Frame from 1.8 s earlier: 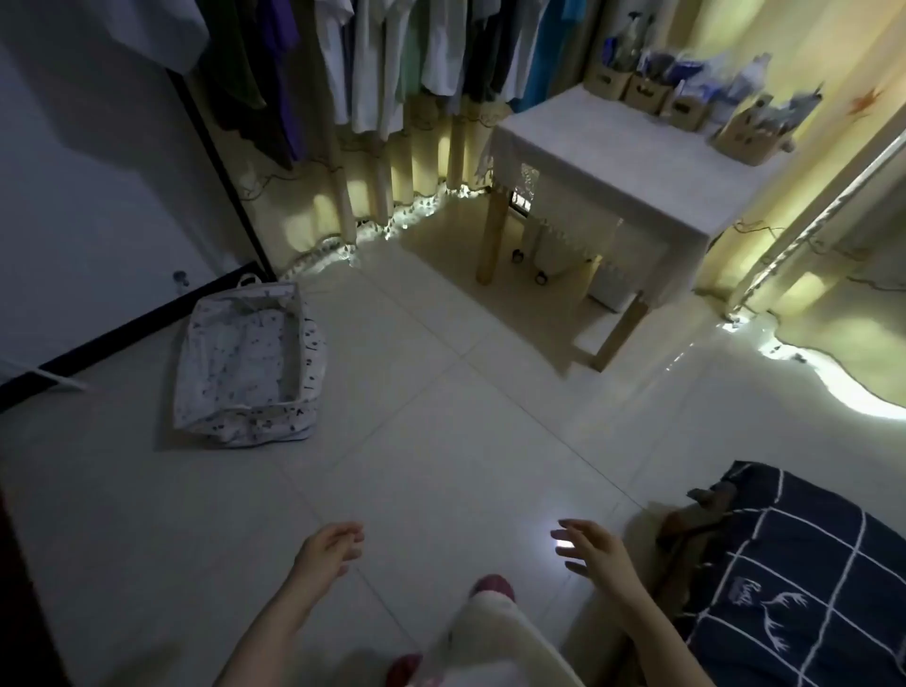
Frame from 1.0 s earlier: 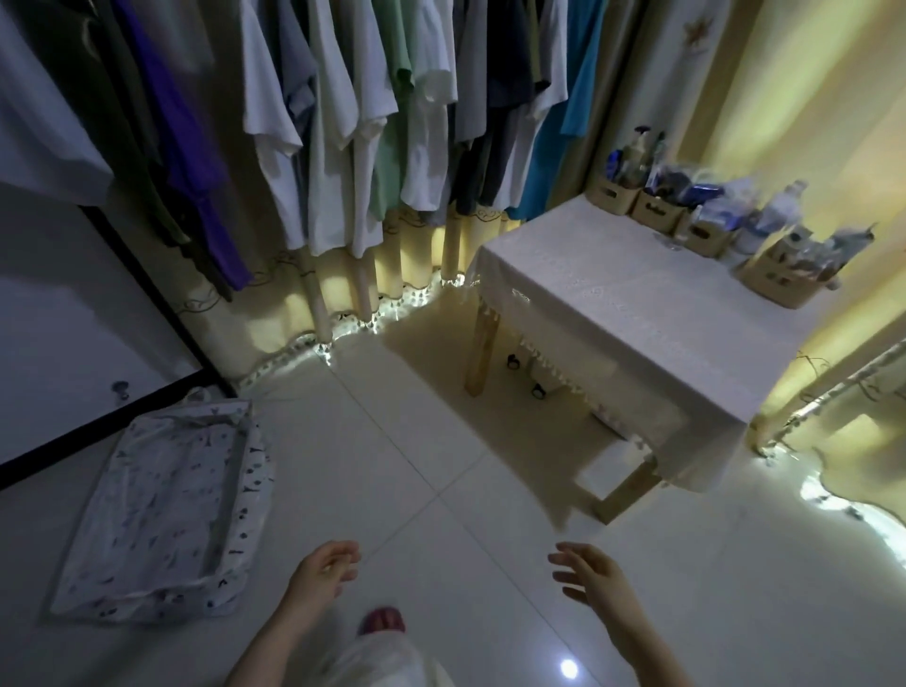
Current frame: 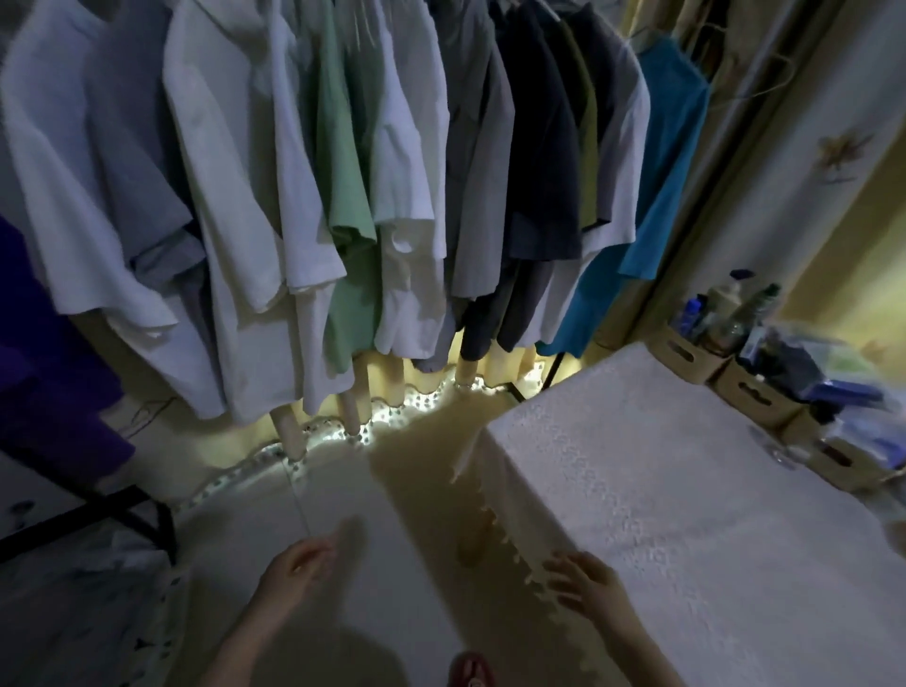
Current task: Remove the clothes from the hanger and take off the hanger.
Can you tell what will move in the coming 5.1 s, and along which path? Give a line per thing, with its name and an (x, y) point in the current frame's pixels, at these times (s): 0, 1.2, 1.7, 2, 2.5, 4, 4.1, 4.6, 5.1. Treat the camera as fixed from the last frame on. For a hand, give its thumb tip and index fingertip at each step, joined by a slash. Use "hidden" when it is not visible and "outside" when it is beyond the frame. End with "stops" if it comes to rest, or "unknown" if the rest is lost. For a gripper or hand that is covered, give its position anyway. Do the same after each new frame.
bunch of shirts on hangers with light green T-shirt: (413, 198) (397, 198) (409, 200) (419, 202) (428, 198) (447, 180) (452, 208) (461, 285) (568, 289)
left hand: (318, 566)/(331, 557) (397, 70)/(323, 4) (425, 88)/(399, 22) (435, 49)/(396, 22) (416, 17)/outside (457, 11)/outside (471, 43)/(468, 18) (434, 165)/(435, 116) (582, 202)/(599, 174)
right hand: (560, 563)/(551, 563) (492, 71)/(505, 60) (446, 91)/(444, 49) (517, 8)/(514, 0) (451, 21)/(446, 12) outside/(449, 9) (451, 42)/(457, 51) (451, 191)/(451, 182) (643, 201)/(610, 183)

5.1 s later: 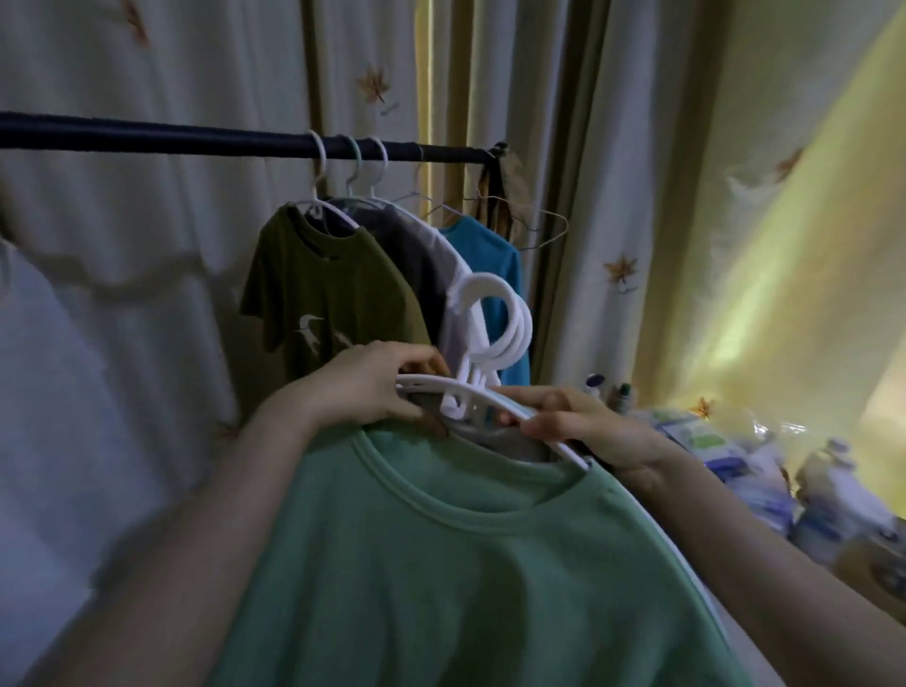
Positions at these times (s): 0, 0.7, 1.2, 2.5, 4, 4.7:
bunch of shirts on hangers with light green T-shirt: (467, 574) (621, 596) (580, 572) hidden hidden hidden
bunch of shirts on hangers with olive T-shirt: (382, 297) (382, 297) (382, 297) (423, 335) (393, 384) (581, 507)
left hand: (445, 438)/(451, 393) (608, 535)/(611, 528) (562, 483)/(574, 481) (393, 239)/(376, 207) (317, 242)/(303, 195) (596, 406)/(580, 403)
right hand: (514, 430)/(468, 405) (653, 565)/(645, 552) (651, 542)/(648, 538) (412, 215)/(409, 231) (352, 248)/(357, 222) (648, 447)/(628, 414)

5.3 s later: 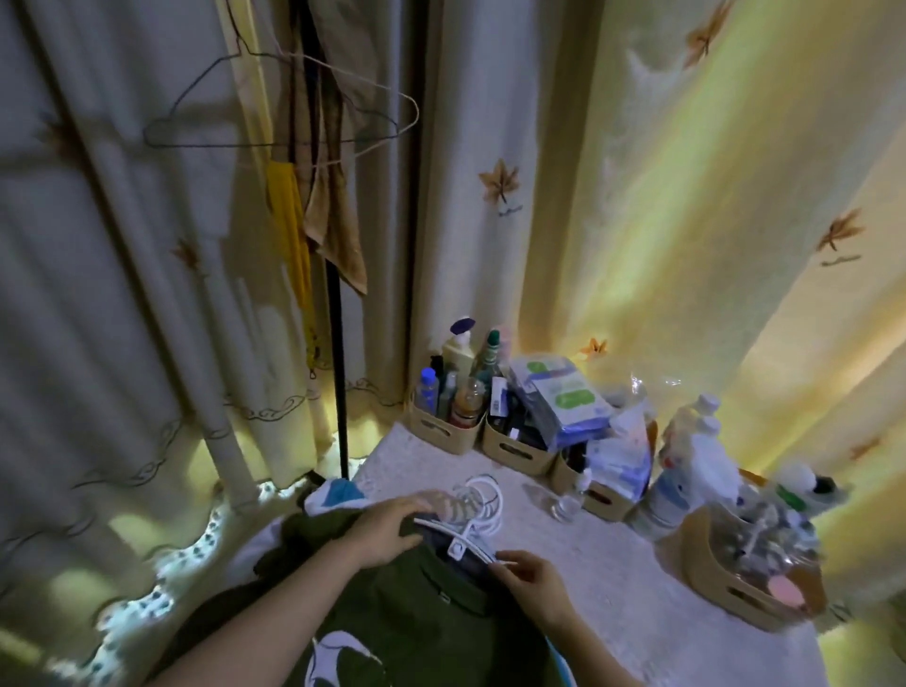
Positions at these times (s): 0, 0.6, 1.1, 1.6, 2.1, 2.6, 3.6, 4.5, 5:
bunch of shirts on hangers with olive T-shirt: (411, 623) outside hidden hidden hidden hidden hidden hidden hidden
white T-shirt with bear print: hidden hidden hidden hidden hidden hidden outside (373, 632) (377, 630)
cream collared shirt: hidden hidden hidden hidden hidden hidden hidden (515, 576) (523, 593)
light blue wire hanger: hidden hidden hidden hidden hidden hidden (312, 497) (447, 512) (447, 516)
left hand: (427, 534)/(438, 510) outside unknown
right hand: (489, 570)/(491, 563) (218, 552)/(205, 552) outside unknown

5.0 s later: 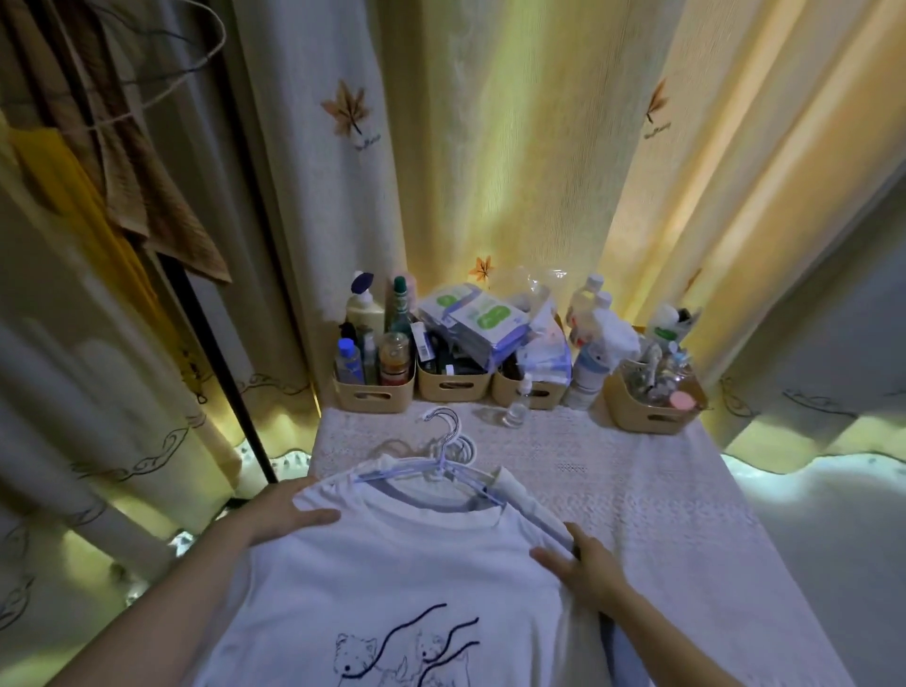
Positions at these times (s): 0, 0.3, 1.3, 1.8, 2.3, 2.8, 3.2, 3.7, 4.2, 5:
white T-shirt with bear print: (411, 602) (426, 598) (436, 609) (431, 602) (429, 602) (437, 612) (430, 606) (444, 603) (431, 614) (420, 607)
grey T-shirt: (623, 652) (635, 612) hidden hidden hidden (639, 582) stops
cream collared shirt: (521, 499) (518, 466) hidden hidden hidden hidden (512, 479) stops
light blue wire hanger: (436, 470) (433, 451) (441, 480) (482, 469) (463, 476) (429, 496) (399, 481) (456, 474) (624, 426) (633, 421)
left hand: (342, 514)/(332, 496) (333, 505)/(326, 509) (336, 541)/(343, 534) (303, 498)/(308, 506) (317, 487)/(322, 491) (397, 512)/(405, 504) (361, 486)/(361, 497) (408, 485)/(411, 483) (374, 487)/(375, 485) (377, 494)/(384, 493)
right hand: (529, 552)/(549, 532) (537, 514)/(547, 505) (450, 478)/(450, 474) (494, 453)/(496, 473) (478, 454)/(485, 472) (441, 501)/(443, 501) (545, 519)/(558, 505) (509, 482)/(494, 443) (645, 403)/(629, 397) (668, 417)/(674, 420)

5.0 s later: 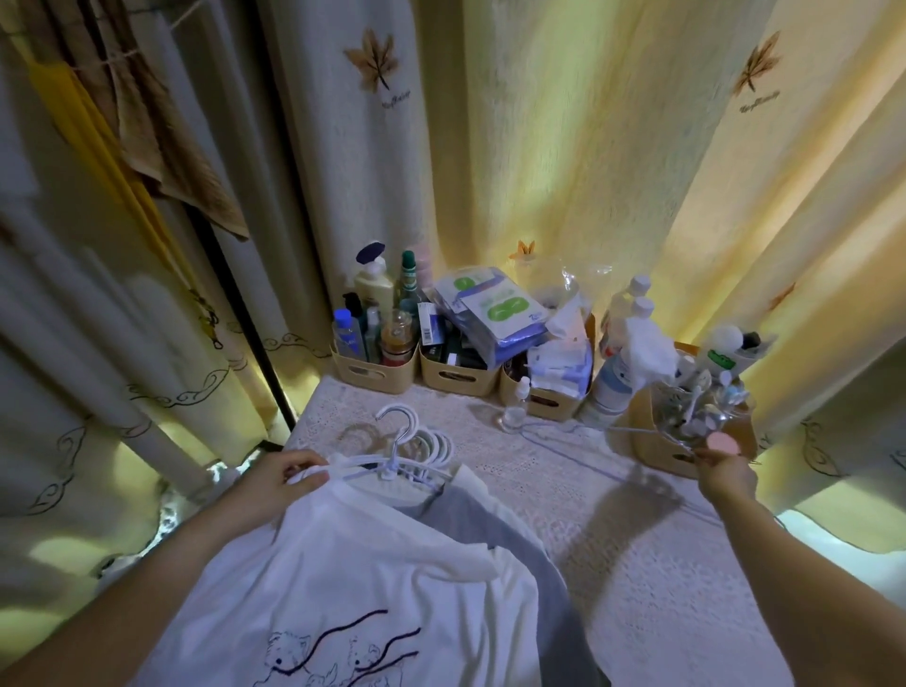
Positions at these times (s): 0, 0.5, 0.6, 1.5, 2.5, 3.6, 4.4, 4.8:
white T-shirt with bear print: (354, 602) (363, 615) (362, 613) (370, 632) stops
grey T-shirt: (517, 559) (517, 559) (517, 559) (377, 520) (391, 528) (390, 547) (403, 536) (429, 538)
light blue wire hanger: (651, 456) (619, 461) stops
light blue wire hanger: hidden hidden hidden (314, 478) (320, 469) (334, 481) (505, 472) (640, 477)
left hand: (324, 477)/(328, 478) (334, 480)/(338, 480) (336, 480)/(339, 480) (326, 486)/(323, 506) (340, 470)/(326, 486) (378, 414)/(376, 444) (326, 474)/(333, 465) (345, 465)/(355, 465)
right hand: (698, 460)/(707, 465) (665, 457)/(670, 457) (623, 450)/(626, 446) (433, 492)/(428, 489) (459, 506)/(452, 500) (448, 484)/(440, 489) (570, 428)/(564, 421) (708, 477)/(698, 470)

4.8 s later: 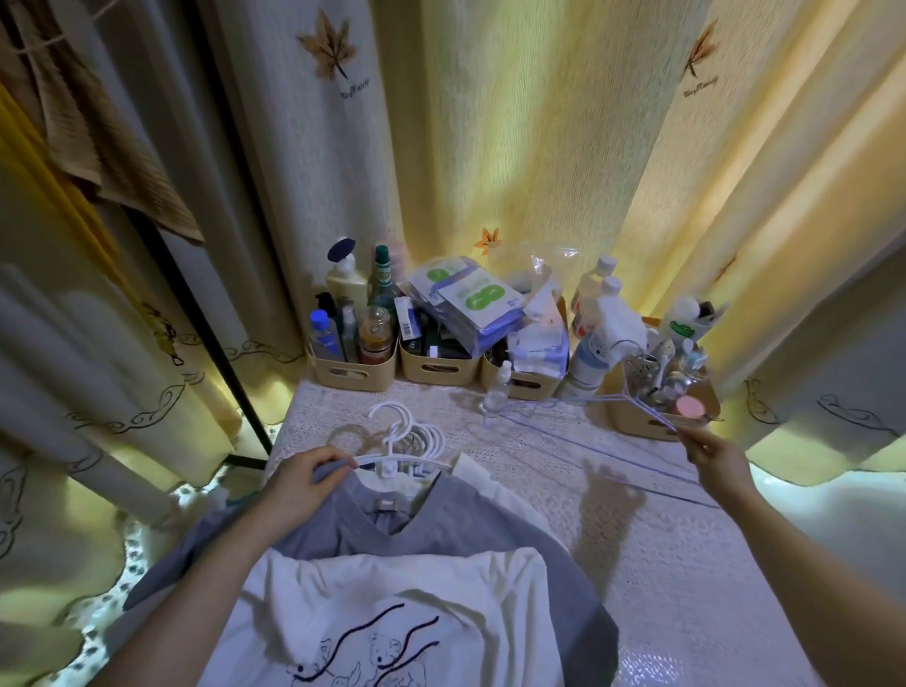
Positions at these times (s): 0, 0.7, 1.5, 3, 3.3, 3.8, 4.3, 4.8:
white T-shirt with bear print: (382, 630) (382, 630) outside outside stops
grey T-shirt: (439, 531) (436, 531) (403, 623) (419, 630) stops
cream collared shirt: (488, 486) (488, 486) (407, 528) (436, 541) (436, 541) (416, 535) (404, 529) (387, 566)
white plastic hanger: (392, 462) (392, 462) (388, 463) (430, 452) (502, 433) (629, 447) (615, 441) (616, 451)
left hand: (344, 470)/(355, 469) (336, 473)/(346, 473) (381, 584)/(382, 595) (440, 443)/(440, 445) (451, 438)/(443, 420) (345, 484)/(355, 465) (330, 482)/(327, 456) (402, 542)/(389, 550)
right hand: (683, 439)/(673, 433) (665, 438)/(671, 436) (455, 464)/(460, 467) (469, 469)/(454, 442) (526, 429)/(535, 429) (637, 439)/(644, 446) (635, 418)/(641, 431) (468, 474)/(457, 471)

